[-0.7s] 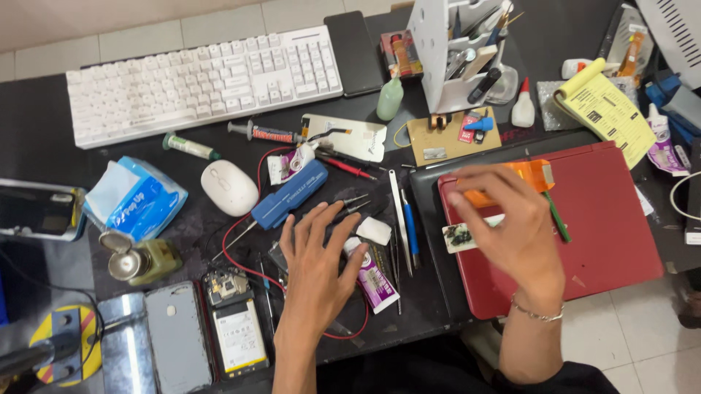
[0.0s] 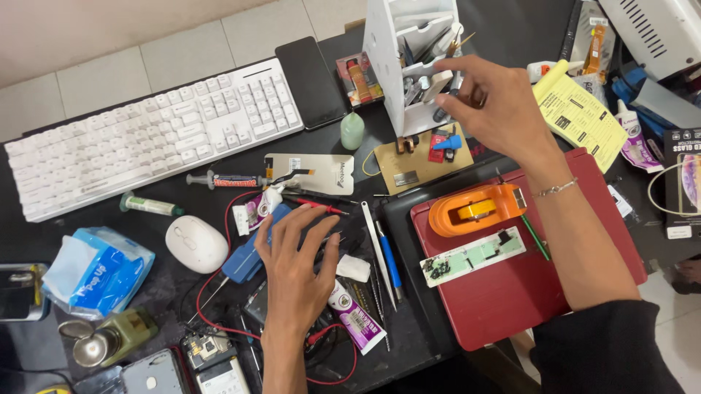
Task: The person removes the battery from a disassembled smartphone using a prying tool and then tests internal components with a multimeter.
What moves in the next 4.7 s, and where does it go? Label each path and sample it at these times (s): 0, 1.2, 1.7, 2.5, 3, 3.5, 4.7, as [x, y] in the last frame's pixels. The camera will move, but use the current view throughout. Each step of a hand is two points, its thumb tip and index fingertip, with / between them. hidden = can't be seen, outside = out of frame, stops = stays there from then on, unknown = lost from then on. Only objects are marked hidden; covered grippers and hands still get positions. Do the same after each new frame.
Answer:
left hand: [336, 240]/[335, 221] [329, 232]/[327, 213] [329, 234]/[326, 214] [329, 234]/[326, 215] [331, 235]/[328, 216] [339, 233]/[337, 211] [343, 212]/[338, 192]
right hand: [437, 103]/[436, 69] [459, 75]/[459, 48] [452, 90]/[454, 61] [452, 82]/[452, 53] [455, 56]/[461, 30] [454, 66]/[459, 40] [446, 68]/[457, 42]

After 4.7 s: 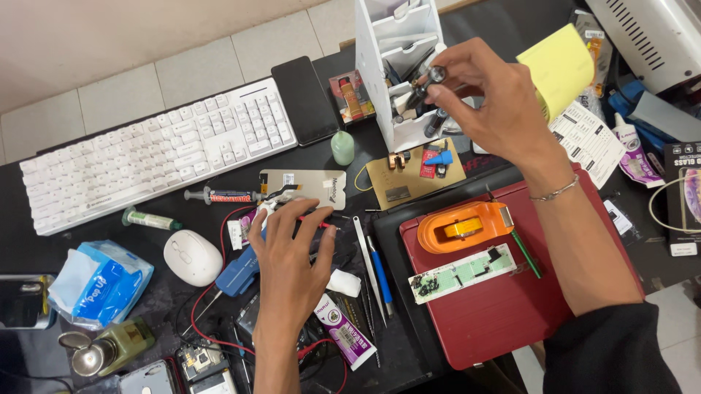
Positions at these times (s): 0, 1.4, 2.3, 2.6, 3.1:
black precision screwdriver with silver cap: [423, 88] [423, 95] [456, 96] stops
left hand: [332, 231]/[327, 210] [335, 221]/[332, 200] [241, 257]/[236, 239] [221, 276]/[214, 260] [204, 316]/[201, 314]
right hand: [432, 88]/[442, 63] [428, 110]/[427, 88] [402, 213]/[398, 165] [388, 224]/[384, 177] [381, 244]/[385, 228]

